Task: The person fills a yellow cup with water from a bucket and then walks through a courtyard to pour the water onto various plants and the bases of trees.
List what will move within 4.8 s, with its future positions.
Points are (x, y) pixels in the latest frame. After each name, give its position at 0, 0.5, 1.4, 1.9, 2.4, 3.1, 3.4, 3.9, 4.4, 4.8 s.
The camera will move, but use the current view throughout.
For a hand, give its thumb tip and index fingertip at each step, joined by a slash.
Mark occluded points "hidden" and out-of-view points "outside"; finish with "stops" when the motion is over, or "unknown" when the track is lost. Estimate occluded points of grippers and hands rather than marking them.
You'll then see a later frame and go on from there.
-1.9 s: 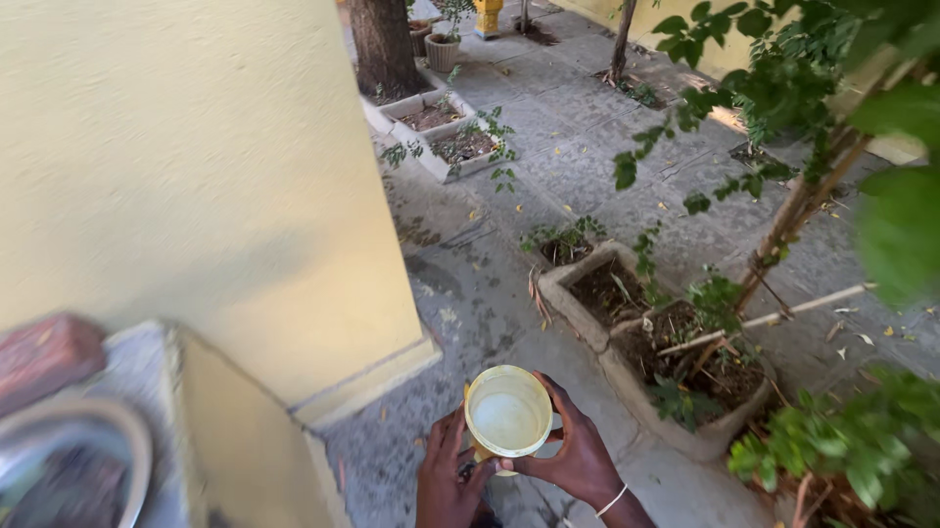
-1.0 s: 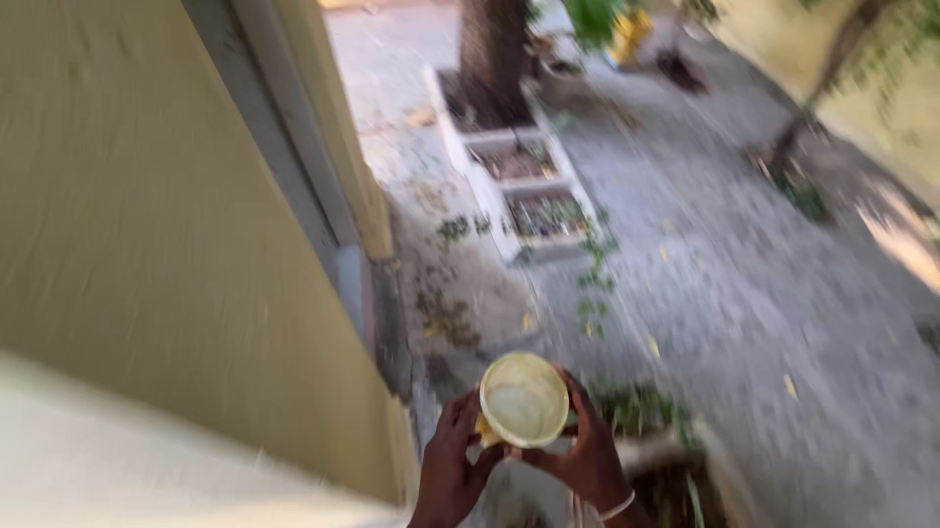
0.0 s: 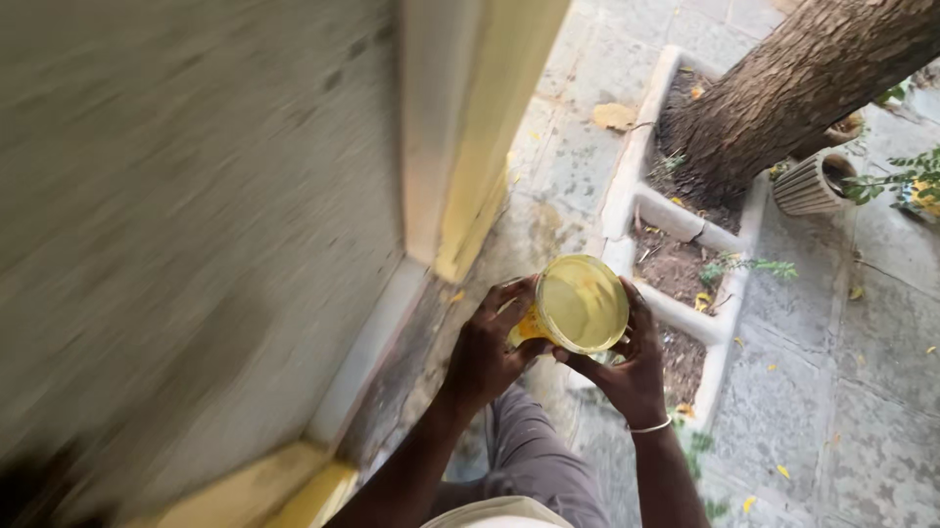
yellow plastic cup: (576, 307) (684, 93) outside outside outside outside outside outside outside outside
left hand: (549, 346)/(529, 278) (659, 124)/(648, 75) outside outside outside outside outside outside outside outside
right hand: (559, 354)/(617, 281) (673, 120)/(720, 70) outside outside outside outside outside outside outside outside

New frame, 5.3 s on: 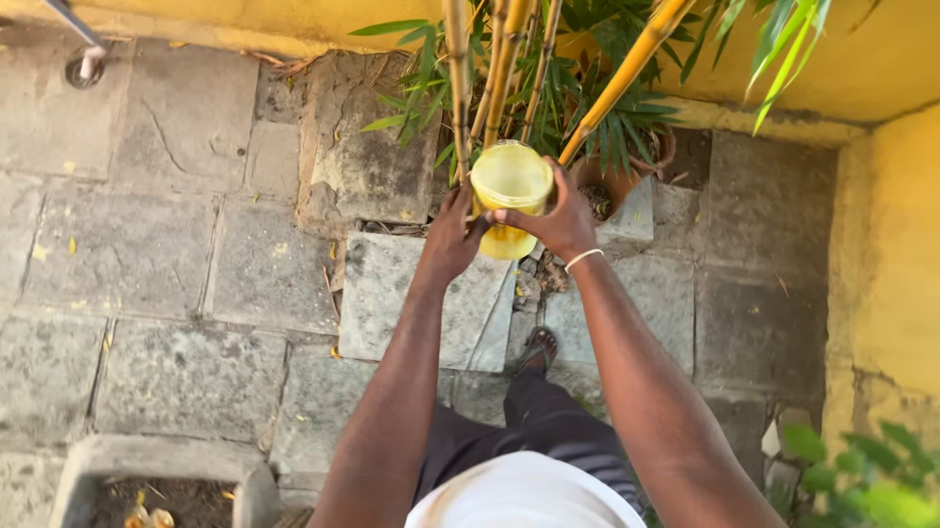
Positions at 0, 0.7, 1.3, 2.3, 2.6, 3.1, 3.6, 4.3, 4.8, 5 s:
yellow plastic cup: (510, 197) (523, 197) (522, 188) (514, 193) (489, 259) (158, 408) outside outside outside outside
left hand: (490, 215)/(466, 174) (504, 185)/(481, 164) (506, 157)/(485, 161) (498, 163)/(480, 176) (474, 266)/(445, 229) (174, 456)/(79, 443) outside outside outside outside
right hand: (500, 219)/(550, 158) (514, 183)/(548, 163) (520, 154)/(554, 169) (528, 138)/(511, 167) (498, 239)/(503, 225) (193, 444)/(176, 349) outside outside outside outside

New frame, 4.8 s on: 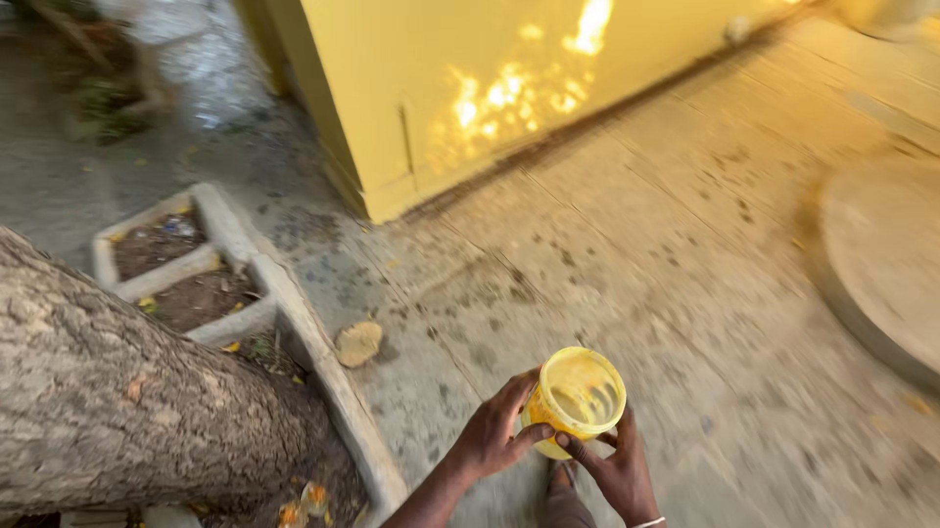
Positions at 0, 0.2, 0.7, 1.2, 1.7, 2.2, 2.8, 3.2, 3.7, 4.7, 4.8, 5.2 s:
yellow plastic cup: (576, 399) (553, 306) (423, 208) (338, 120) (228, 50) outside outside outside outside outside outside outside
left hand: (550, 430)/(540, 369) (541, 330)/(520, 288) (424, 224)/(391, 216) (330, 125)/(305, 119) (222, 55)/(196, 47) (145, 9)/(135, 2) outside outside outside outside outside outside
right hand: (563, 437)/(605, 388) (548, 343)/(575, 295) (435, 229)/(427, 191) (336, 133)/(334, 109) (241, 66)/(239, 52) outside outside outside outside outside outside outside

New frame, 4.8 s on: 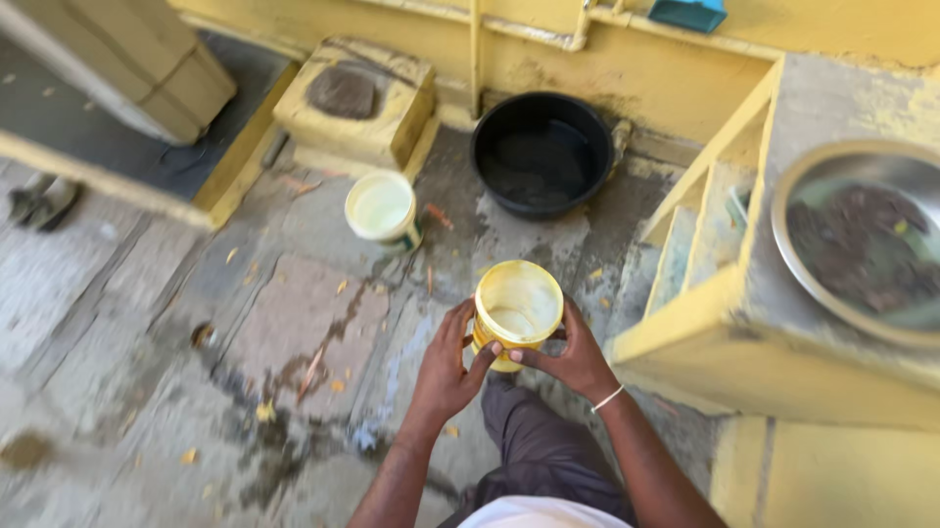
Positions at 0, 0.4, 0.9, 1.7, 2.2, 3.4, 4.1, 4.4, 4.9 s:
yellow plastic cup: (515, 312) (509, 167) (513, 103) (538, 177) (542, 201) (544, 159) (575, 58) (590, 63) (622, 292)
left hand: (497, 344)/(472, 299) (493, 188)/(476, 157) (497, 108)/(491, 87) (527, 181)/(519, 171) (536, 206)/(525, 196) (532, 160)/(526, 157) (560, 48)/(551, 45) (575, 46)/(571, 41) (617, 262)/(637, 267)
right hand: (514, 355)/(537, 292) (505, 192)/(547, 146) (511, 111)/(549, 102) (534, 178)/(558, 173) (536, 188)/(561, 195) (539, 177)/(564, 153) (553, 79)/(610, 58) (556, 77)/(631, 73) (582, 268)/(656, 329)

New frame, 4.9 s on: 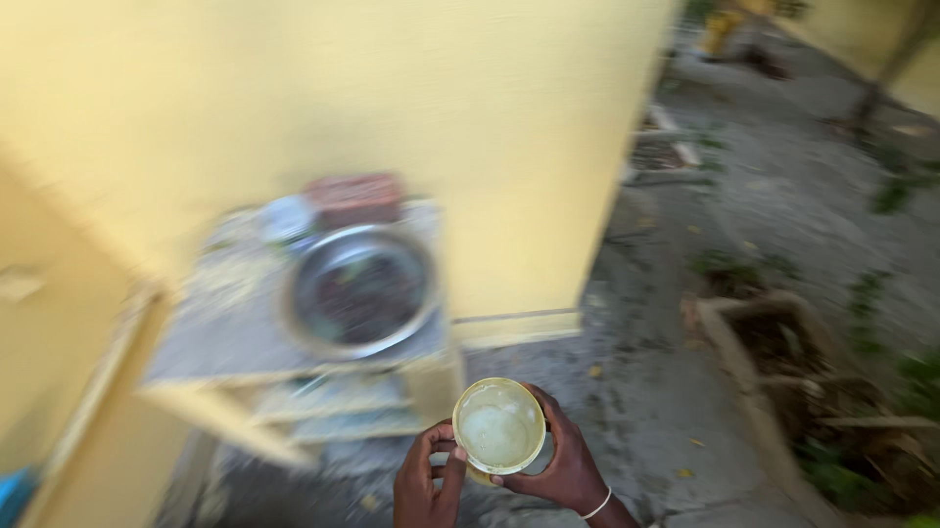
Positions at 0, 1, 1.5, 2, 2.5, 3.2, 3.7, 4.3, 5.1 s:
yellow plastic cup: (498, 428) (717, 186) (722, 97) (649, 45) (612, 5) outside outside outside outside
left hand: (463, 448)/(456, 427) (694, 197)/(687, 173) (705, 105)/(697, 90) (645, 53)/(629, 45) (606, 11)/(595, 1) outside outside outside outside
right hand: (498, 480)/(524, 384) (707, 207)/(743, 177) (717, 112)/(738, 82) (653, 62)/(654, 42) (615, 20)/(617, 7) outside outside outside outside

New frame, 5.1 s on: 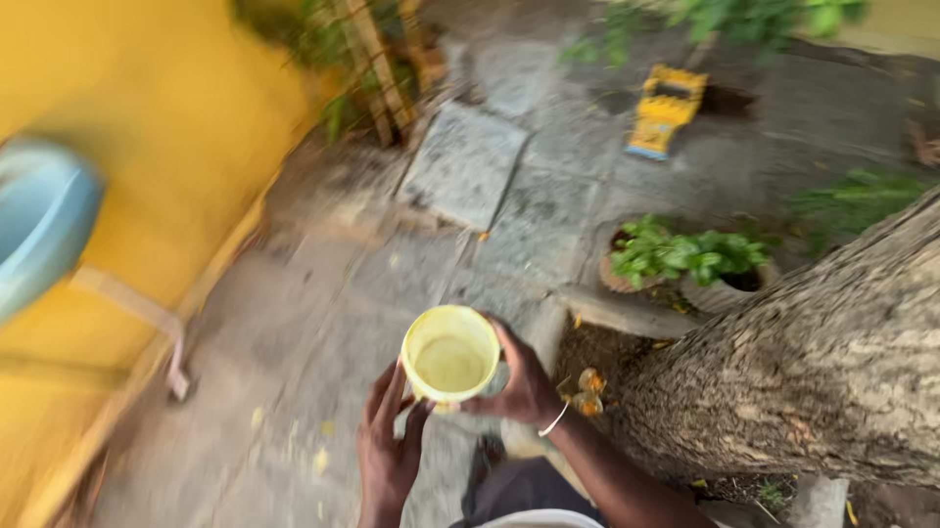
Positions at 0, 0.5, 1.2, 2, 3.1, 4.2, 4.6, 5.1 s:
yellow plastic cup: (449, 355) (485, 171) (593, 140) (628, 200) (602, 204) stops
left hand: (427, 405)/(408, 365) (459, 203)/(453, 159) (557, 147)/(579, 118) (606, 194)/(632, 185) (593, 198)/(611, 197) (600, 191)/(612, 193) (604, 186)/(612, 190) (611, 183)/(613, 189)
right hand: (456, 412)/(475, 316) (474, 196)/(520, 152) (560, 147)/(622, 144) (609, 191)/(647, 218) (606, 187)/(620, 218) (608, 191)/(615, 231) (612, 190)/(614, 230) (621, 191)/(604, 227)

